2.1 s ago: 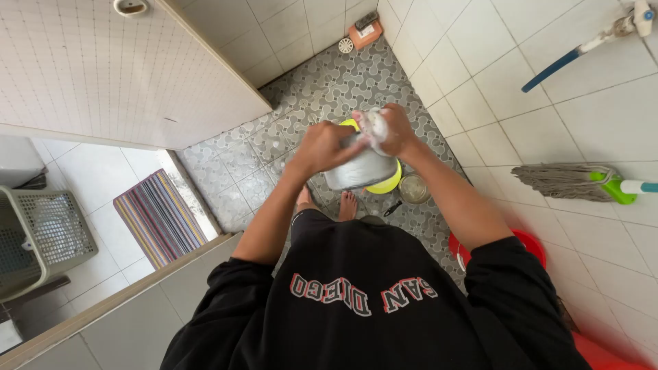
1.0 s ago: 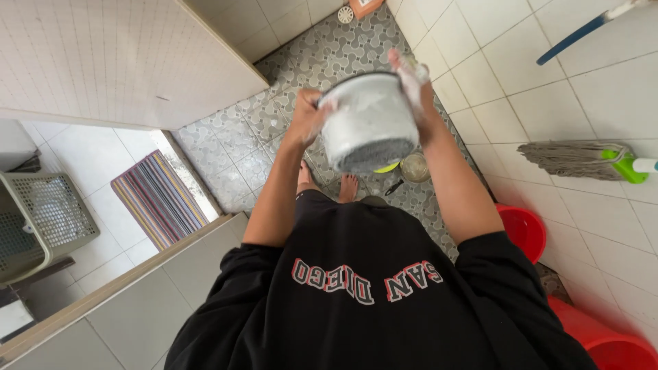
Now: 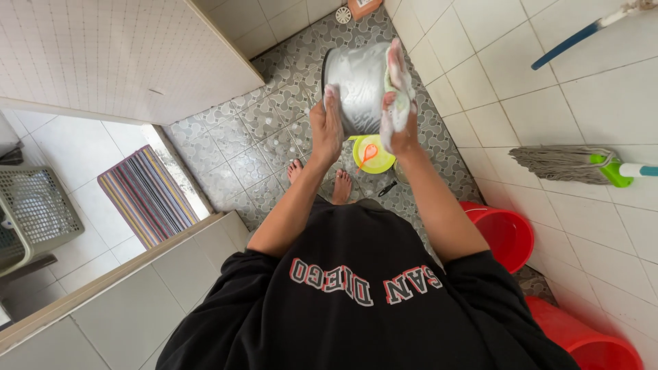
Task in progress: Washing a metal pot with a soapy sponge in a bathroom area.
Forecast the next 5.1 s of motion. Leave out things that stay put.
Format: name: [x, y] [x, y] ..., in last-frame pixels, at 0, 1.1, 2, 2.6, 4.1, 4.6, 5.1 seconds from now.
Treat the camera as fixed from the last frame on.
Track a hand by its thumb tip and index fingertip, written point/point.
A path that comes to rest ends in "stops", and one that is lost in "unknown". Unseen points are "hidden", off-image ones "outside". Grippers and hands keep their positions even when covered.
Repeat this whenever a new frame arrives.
metal pot with black interior: [360, 87] [330, 52] [341, 96] [349, 117] [355, 89] [360, 118] [372, 111]
soapy green sponge: [392, 78] [379, 90] [378, 87] [368, 95] [412, 115] [421, 95] [438, 117]
left hand: [328, 91]/[342, 109] [326, 88]/[338, 95] [299, 86]/[320, 83] [330, 99]/[343, 121] [309, 118]/[321, 105] [314, 98]/[334, 101] [339, 108]/[346, 104]
right hand: [401, 81]/[403, 40] [370, 100]/[393, 57] [360, 104]/[352, 72] [347, 119]/[336, 87] [404, 124]/[425, 89] [406, 71]/[377, 76] [434, 96]/[424, 101]

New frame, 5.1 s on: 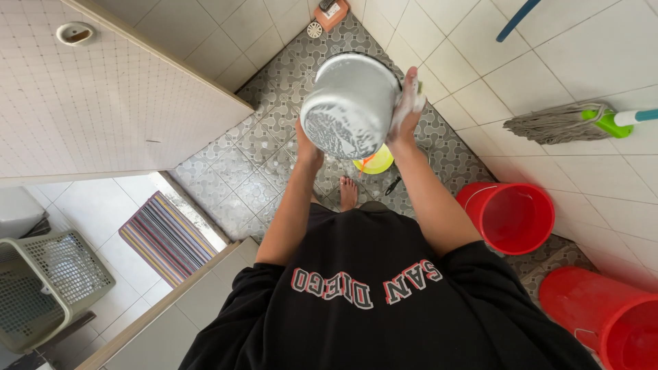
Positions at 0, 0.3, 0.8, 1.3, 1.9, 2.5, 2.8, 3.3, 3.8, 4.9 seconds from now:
metal pot with black interior: [351, 106] [345, 117] [349, 118] [328, 112] [312, 115] [318, 117] [315, 117] [263, 127] [202, 156] [204, 173]
soapy green sponge: [416, 97] [372, 134] [338, 118] [325, 112] [334, 119] [314, 116] [304, 114] [287, 112] [221, 155] [224, 158]
left hand: [317, 111]/[324, 105] [304, 119]/[332, 121] [339, 137]/[316, 112] [332, 125]/[302, 105] [302, 119]/[283, 99] [302, 112]/[289, 99] [298, 112]/[288, 101] [248, 124]/[235, 118] [174, 175]/[172, 169] [187, 191]/[181, 191]
right hand: [407, 78]/[399, 85] [350, 131]/[364, 132] [343, 97]/[332, 104] [330, 114]/[323, 108] [323, 136]/[323, 125] [327, 136]/[330, 130] [326, 115]/[328, 114] [280, 129]/[288, 125] [238, 165]/[234, 158] [240, 163]/[239, 160]

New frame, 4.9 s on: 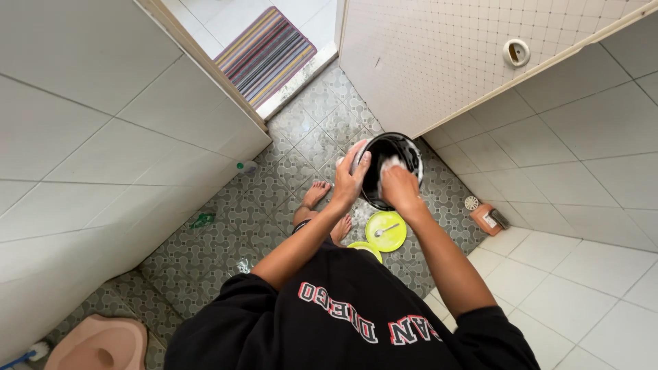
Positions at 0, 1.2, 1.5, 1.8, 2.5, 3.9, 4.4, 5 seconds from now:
metal pot with black interior: [387, 170] [426, 194] [428, 196] [433, 216] [440, 218] [394, 298] [411, 297] [432, 284]
soapy green sponge: [391, 168] [421, 187] [442, 193] [433, 201] [456, 281] [425, 277] [432, 310] [430, 307]
left hand: [368, 155]/[365, 142] [420, 175]/[418, 160] [430, 187]/[428, 167] [427, 205]/[430, 185] [418, 194]/[423, 196] [407, 267]/[423, 264] [404, 279]/[433, 276] [412, 268]/[436, 246]
right hand: [387, 184]/[389, 182] [413, 183]/[405, 173] [421, 192]/[422, 195] [413, 199]/[418, 195] [442, 282]/[448, 279] [425, 284]/[443, 272] [429, 311]/[452, 317] [425, 314]/[442, 309]

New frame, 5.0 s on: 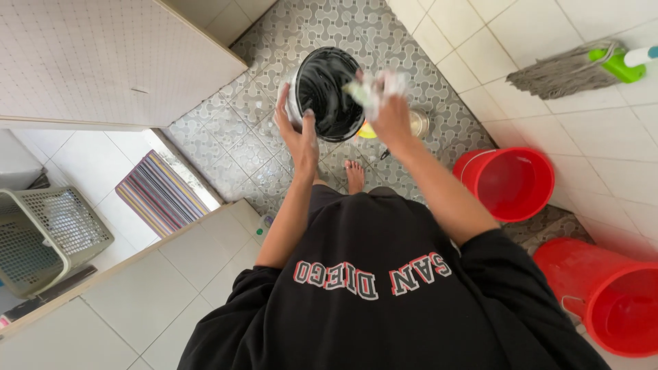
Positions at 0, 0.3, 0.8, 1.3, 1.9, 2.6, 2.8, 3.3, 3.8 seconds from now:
metal pot with black interior: [328, 94] [350, 111] [333, 110] [343, 120] [343, 119] [336, 115] [344, 107] [351, 112] [349, 116]
soapy green sponge: [362, 94] [345, 112] [327, 141] [336, 140] [338, 107] [330, 116] [360, 80] [353, 106] [343, 131]
left hand: [309, 114]/[286, 86] [337, 127]/[319, 99] [301, 111]/[295, 94] [322, 122]/[310, 104] [326, 137]/[309, 110] [318, 127]/[300, 103] [334, 118]/[313, 97] [334, 127]/[319, 97] [331, 122]/[321, 93]
right hand: [370, 100]/[363, 82] [333, 119]/[332, 101] [336, 148]/[323, 138] [331, 150]/[331, 141] [333, 114]/[336, 114] [317, 124]/[319, 102] [355, 86]/[359, 79] [355, 117]/[349, 107] [339, 117]/[338, 107]

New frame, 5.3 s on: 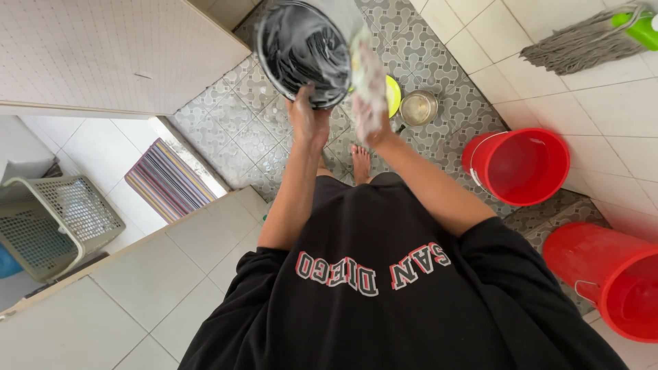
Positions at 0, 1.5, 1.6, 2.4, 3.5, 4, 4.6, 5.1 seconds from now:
metal pot with black interior: [311, 49] [332, 104] [339, 108] [331, 69] [322, 80] [323, 77] [327, 90] [331, 92]
soapy green sponge: [362, 64] [325, 46] [325, 43] [404, 59] [338, 94] [335, 88] hidden hidden
left hand: [311, 87]/[303, 75] [312, 86]/[299, 71] [313, 88]/[295, 61] [305, 82]/[288, 55] [311, 74]/[296, 54] [295, 76]/[285, 57] [330, 95]/[309, 72] [330, 91]/[309, 70]
right hand: [365, 93]/[370, 50] [322, 37]/[305, 26] [341, 44]/[335, 50] [416, 62]/[411, 58] [341, 100]/[332, 98] [339, 90]/[338, 89] [333, 88]/[334, 83] [340, 110]/[338, 106]

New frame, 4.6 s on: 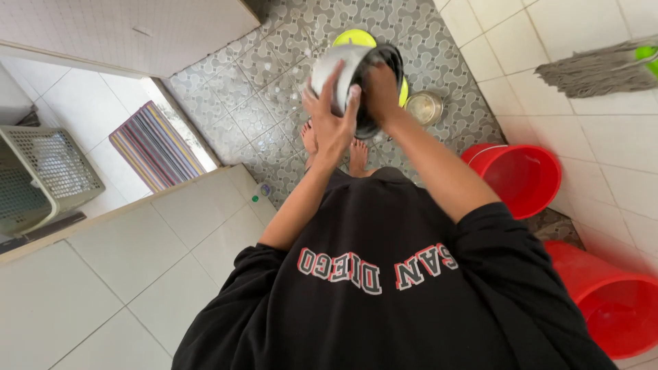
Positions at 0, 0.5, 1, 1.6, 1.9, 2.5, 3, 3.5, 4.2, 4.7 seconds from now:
metal pot with black interior: [356, 87] [359, 89] [356, 80] [378, 60] [354, 69] [356, 73] [347, 71] [366, 88] [358, 83] [343, 78]
soapy green sponge: hidden hidden [359, 114] [387, 82] [359, 95] [357, 75] [375, 58] [386, 57] [369, 62] [357, 66]
left hand: [358, 92]/[340, 65] [357, 88]/[339, 63] [349, 85]/[310, 59] [347, 97]/[327, 71] [344, 87]/[334, 88] [346, 88]/[318, 72] [353, 106]/[301, 71] [362, 115]/[323, 85] [346, 101]/[312, 73] [334, 87]/[296, 67]
right hand: [355, 84]/[357, 78] [359, 107]/[357, 102] [351, 116]/[345, 99] [368, 83]/[369, 72] [353, 100]/[349, 85] [346, 84]/[335, 71] [384, 58]/[386, 54] [377, 79]/[378, 75] [345, 83]/[348, 62] [354, 81]/[354, 76]

